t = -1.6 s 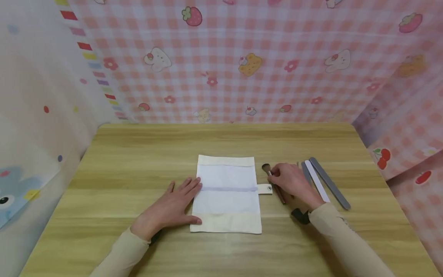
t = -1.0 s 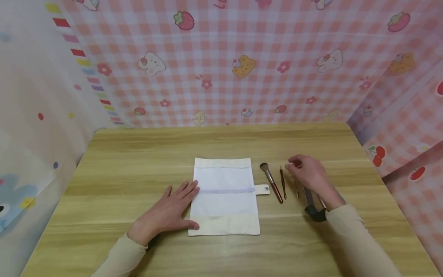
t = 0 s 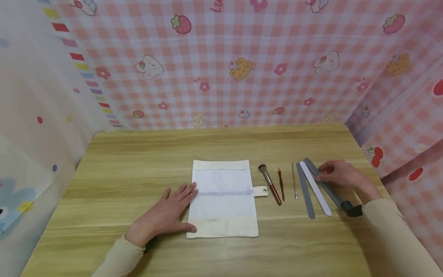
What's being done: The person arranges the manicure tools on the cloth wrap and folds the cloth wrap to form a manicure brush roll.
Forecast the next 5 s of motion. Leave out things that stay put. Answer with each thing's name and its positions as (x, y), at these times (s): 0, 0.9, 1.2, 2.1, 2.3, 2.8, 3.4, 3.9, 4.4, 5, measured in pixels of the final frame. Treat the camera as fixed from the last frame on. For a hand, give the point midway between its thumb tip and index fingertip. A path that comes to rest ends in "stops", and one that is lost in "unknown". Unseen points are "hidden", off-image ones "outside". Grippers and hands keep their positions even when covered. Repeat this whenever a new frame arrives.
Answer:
thick gray nail buffer: (323, 183) (323, 172) (313, 168) (274, 156) (265, 156) (246, 153) (228, 154) (216, 154) (208, 158) (203, 169)
right hand: (313, 173) (315, 161) (307, 156) (273, 145) (264, 145) (248, 142) (230, 143) (221, 144) (213, 145) (208, 148)

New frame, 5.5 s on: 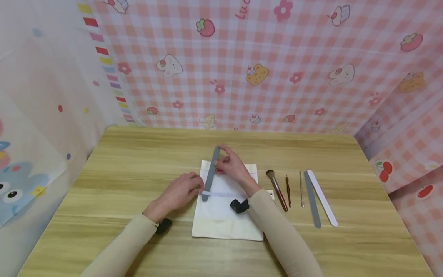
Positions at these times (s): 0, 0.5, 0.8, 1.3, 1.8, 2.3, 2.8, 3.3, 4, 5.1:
thick gray nail buffer: (211, 174) (209, 182) (208, 185) (207, 188) (207, 189) (207, 190) (207, 190) (205, 195) (204, 199) (205, 200)
left hand: (202, 188) (202, 188) (202, 188) (202, 188) (201, 191) (199, 214) (198, 215) (198, 215) (198, 213) (211, 196)
right hand: (215, 153) (211, 160) (210, 163) (209, 166) (209, 168) (209, 167) (209, 167) (208, 171) (207, 175) (248, 161)

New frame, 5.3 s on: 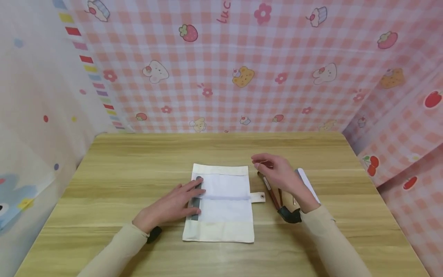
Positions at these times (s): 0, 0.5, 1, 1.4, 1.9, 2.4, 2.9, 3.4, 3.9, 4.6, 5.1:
white nail file: (311, 190) (311, 190) (311, 190) (311, 190) (314, 197) (313, 196) (317, 195) (317, 187) (303, 182) (274, 178) (252, 173)
right hand: (251, 161) (277, 162) (291, 167) (298, 171) (301, 176) (301, 179) (304, 179) (307, 168) (298, 162) (272, 154) (256, 149)

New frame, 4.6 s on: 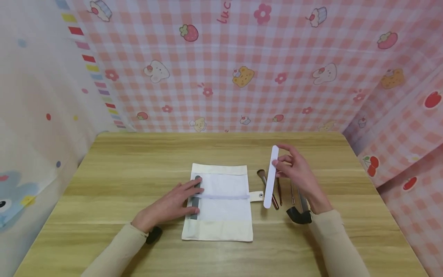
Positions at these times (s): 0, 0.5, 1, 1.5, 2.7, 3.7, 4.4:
white nail file: (271, 176) (252, 171) (234, 168) (225, 166) (214, 171) (211, 180) (210, 190)
right hand: (271, 153) (255, 149) (239, 145) (230, 145) (219, 151) (213, 159) (212, 166)

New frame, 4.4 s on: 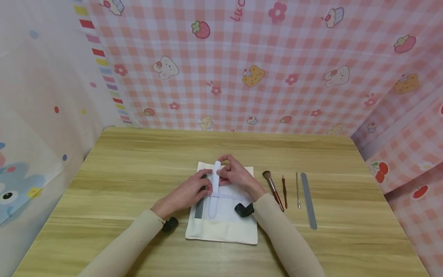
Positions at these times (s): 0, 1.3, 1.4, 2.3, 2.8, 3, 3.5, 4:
white nail file: (215, 189) (215, 195) (215, 195) (213, 201) stops
left hand: (211, 190) (210, 191) (211, 191) (210, 192) (209, 193) (209, 194) (212, 198) (211, 200)
right hand: (217, 165) (218, 168) (217, 169) (216, 172) (220, 170) (224, 168) (242, 167) (267, 170)

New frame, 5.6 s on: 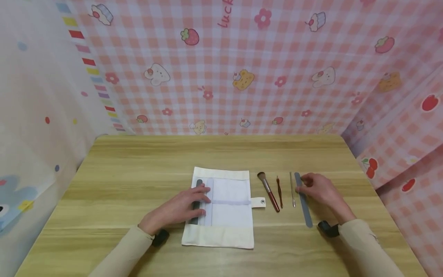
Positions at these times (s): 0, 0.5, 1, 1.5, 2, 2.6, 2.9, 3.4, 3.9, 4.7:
thin gray nail file: (303, 200) (308, 196) (312, 196) (309, 188) (287, 184) (268, 178) (259, 175) (240, 171) (229, 171) (225, 176)
right hand: (294, 181) (297, 185) (300, 183) (300, 173) (283, 167) (267, 154) (259, 153) (242, 148) (232, 149) (227, 154)

